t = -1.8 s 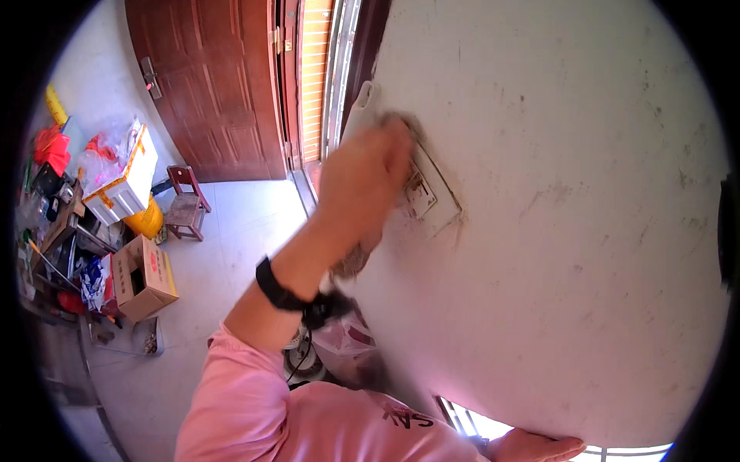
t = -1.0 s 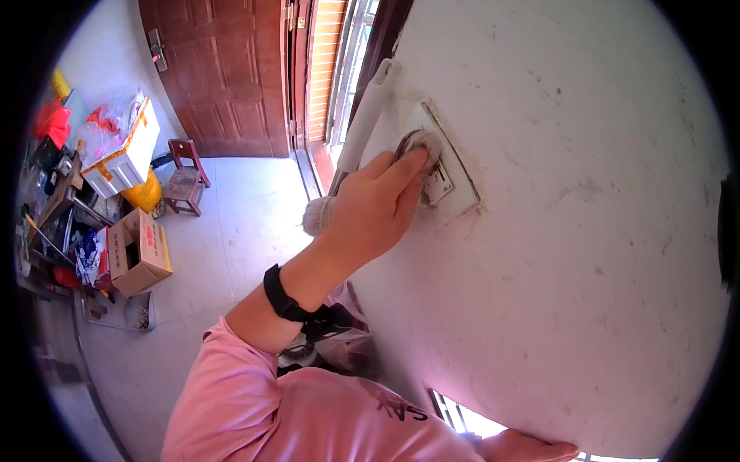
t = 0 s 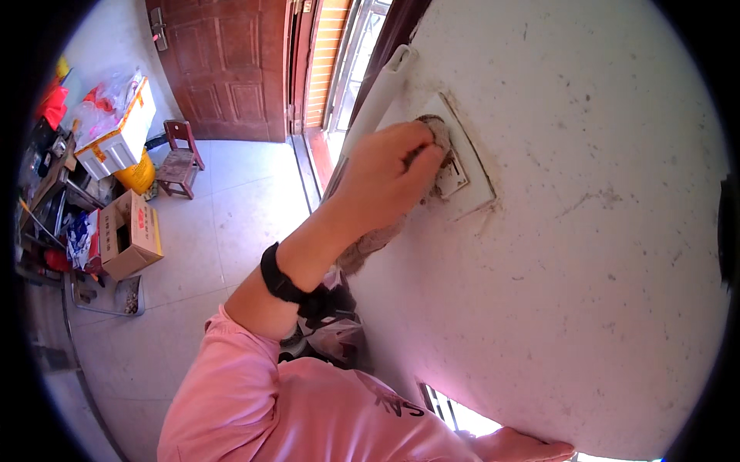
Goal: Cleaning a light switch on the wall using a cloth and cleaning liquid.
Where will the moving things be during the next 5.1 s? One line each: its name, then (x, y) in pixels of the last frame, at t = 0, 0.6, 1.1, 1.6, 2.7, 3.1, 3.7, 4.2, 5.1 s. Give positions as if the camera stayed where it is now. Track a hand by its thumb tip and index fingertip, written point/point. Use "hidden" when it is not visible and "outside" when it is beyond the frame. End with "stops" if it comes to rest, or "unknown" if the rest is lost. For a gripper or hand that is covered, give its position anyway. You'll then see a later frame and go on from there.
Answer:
gray-brown cleaning cloth: (402, 196) (382, 211) (366, 202) (391, 183) (371, 200) (388, 202) (390, 210) (407, 219) (416, 233)
left hand: (424, 148)/(414, 155) (418, 159)/(408, 168) (417, 147)/(407, 159) (415, 143)/(403, 155) (409, 156)/(392, 168) (413, 154)/(401, 166) (429, 164)/(412, 175) (427, 189)/(425, 180) (436, 196)/(427, 196)
right hand: (557, 403)/(580, 426) (559, 403)/(580, 426) (563, 405)/(582, 425) (564, 405)/(582, 426) (563, 408)/(579, 425) (562, 403)/(581, 422) (565, 411)/(576, 421) (562, 436)/(577, 417) (572, 438)/(580, 424)

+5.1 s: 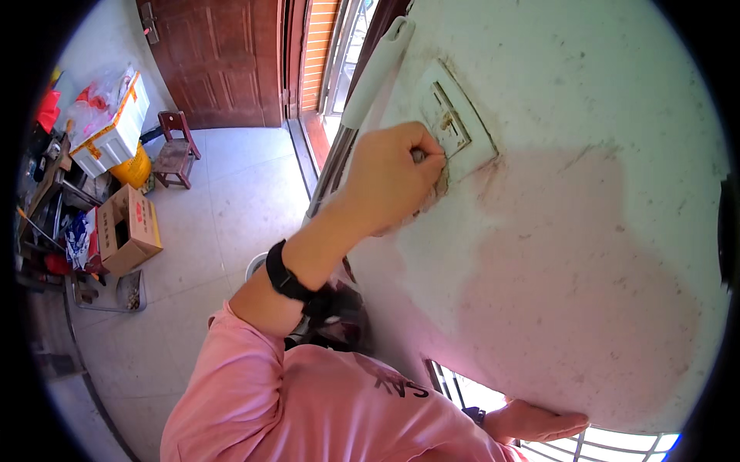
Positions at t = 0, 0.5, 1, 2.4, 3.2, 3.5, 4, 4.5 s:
gray-brown cleaning cloth: (419, 199) (408, 166) (337, 232) (375, 178) (408, 189) (399, 186) (398, 205) (386, 194)
left hand: (437, 161)/(429, 162) (427, 143)/(423, 132) (353, 193)/(358, 179) (433, 119)/(425, 116) (443, 144)/(431, 132) (453, 118)/(440, 108) (448, 142)/(438, 141) (422, 158)/(416, 157)
right hand: (582, 411)/(589, 398) (578, 405)/(587, 392) (581, 416)/(578, 406) (434, 215)/(453, 174) (447, 345)/(461, 328) (547, 445)/(549, 434) (554, 403)/(552, 412) (557, 407)/(548, 414)

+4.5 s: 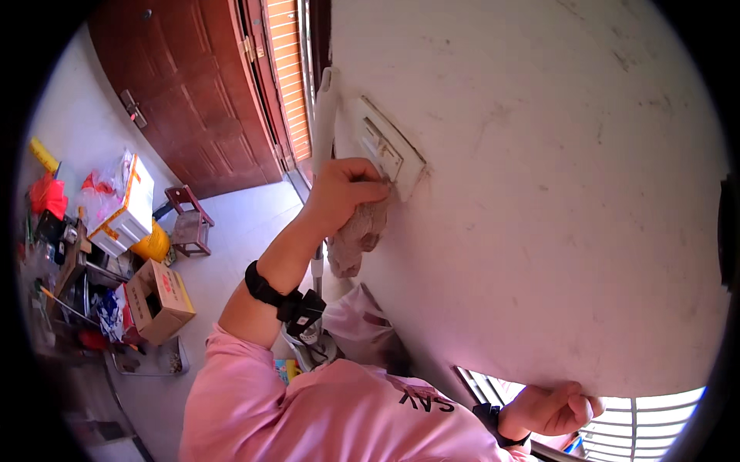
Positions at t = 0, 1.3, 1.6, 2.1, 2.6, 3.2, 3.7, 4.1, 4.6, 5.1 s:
gray-brown cleaning cloth: (360, 225) (351, 236) (327, 228) (387, 168) (349, 186) (370, 237) (368, 212) (359, 219) (365, 199) (357, 195)
left hand: (382, 185)/(377, 185) (364, 199)/(364, 182) (341, 182)/(342, 167) (389, 135)/(393, 125) (382, 125)/(373, 111) (376, 170)/(365, 167) (379, 150)/(375, 145) (376, 156)/(374, 156) (377, 145)/(377, 145) (381, 143)/(377, 141)
right hand: (577, 386)/(568, 396) (583, 412)/(577, 415) (419, 239)/(421, 202) (399, 195)/(414, 158) (396, 203)/(409, 162) (460, 325)/(459, 319) (402, 232)/(422, 176) (393, 213)/(407, 161) stops

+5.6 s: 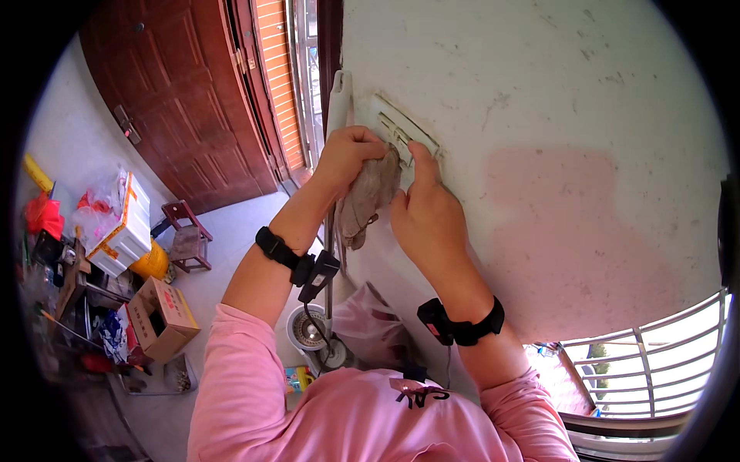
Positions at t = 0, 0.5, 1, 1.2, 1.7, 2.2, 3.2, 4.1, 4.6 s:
gray-brown cleaning cloth: (370, 194) (369, 187) (371, 193) (369, 190) (362, 187) (368, 198) (409, 222) (404, 220) (398, 198)
left hand: (385, 149)/(381, 148) (389, 136)/(385, 135) (389, 144)/(384, 144) (390, 142)/(386, 143) (381, 136)/(378, 137) (370, 135)/(368, 142) (407, 174)/(403, 178) (405, 172)/(399, 178) (404, 145)/(395, 152)
right hand: (408, 195)/(419, 149) (406, 196)/(420, 148) (406, 196)/(420, 148) (406, 196)/(420, 148) (409, 202)/(420, 155) (457, 308)/(455, 296) (630, 367)/(630, 356) (618, 336)/(609, 320) (592, 308)/(625, 325)

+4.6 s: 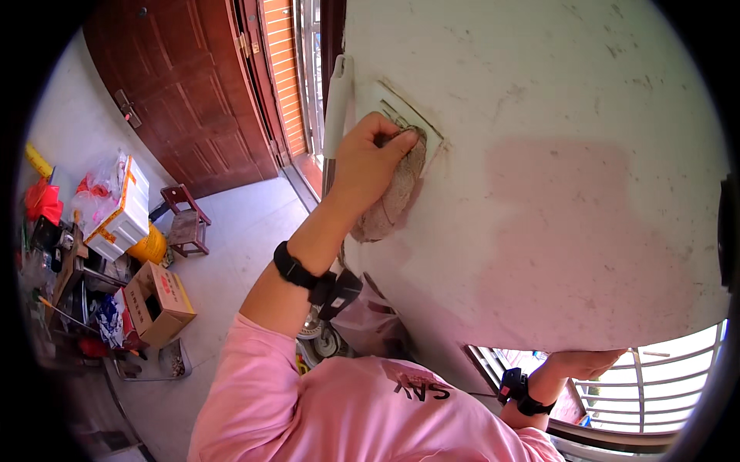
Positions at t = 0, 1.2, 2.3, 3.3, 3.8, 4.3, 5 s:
gray-brown cleaning cloth: (397, 191) (368, 212) (396, 338) (336, 215) (381, 146) (397, 143) (400, 152)
left hand: (405, 135)/(395, 141) (376, 169)/(379, 111) (427, 295)/(423, 271) (316, 166)/(330, 136) (389, 138)/(383, 114) (398, 168)/(399, 140) (393, 166)/(393, 143)
right hand: (594, 319)/(625, 339) (595, 325)/(620, 335) (524, 379)/(521, 367) (610, 351)/(614, 345) (596, 340)/(613, 336) (611, 359)/(610, 333) (602, 334)/(611, 337)

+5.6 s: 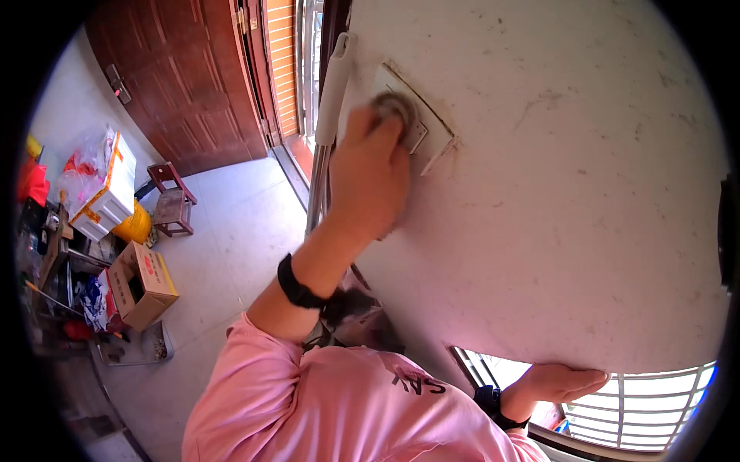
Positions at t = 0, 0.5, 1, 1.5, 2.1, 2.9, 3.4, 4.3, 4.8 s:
gray-brown cleaning cloth: (394, 127) (385, 150) (385, 180) (365, 188) (365, 118) (437, 218) (419, 162) (358, 245) (349, 200)
left hand: (395, 144)/(399, 125) (399, 147)/(397, 125) (389, 159)/(381, 140) (376, 131)/(365, 103) (364, 82)/(372, 55) (410, 221)/(424, 202) (400, 186)/(410, 162) (365, 157)/(362, 122) (365, 150)/(364, 122)
right hand: (588, 341)/(602, 350) (585, 339)/(603, 352) (586, 336)/(602, 351) (601, 372)/(600, 347) (594, 374)/(597, 349) (596, 373)/(591, 347) (597, 371)/(593, 346) stops

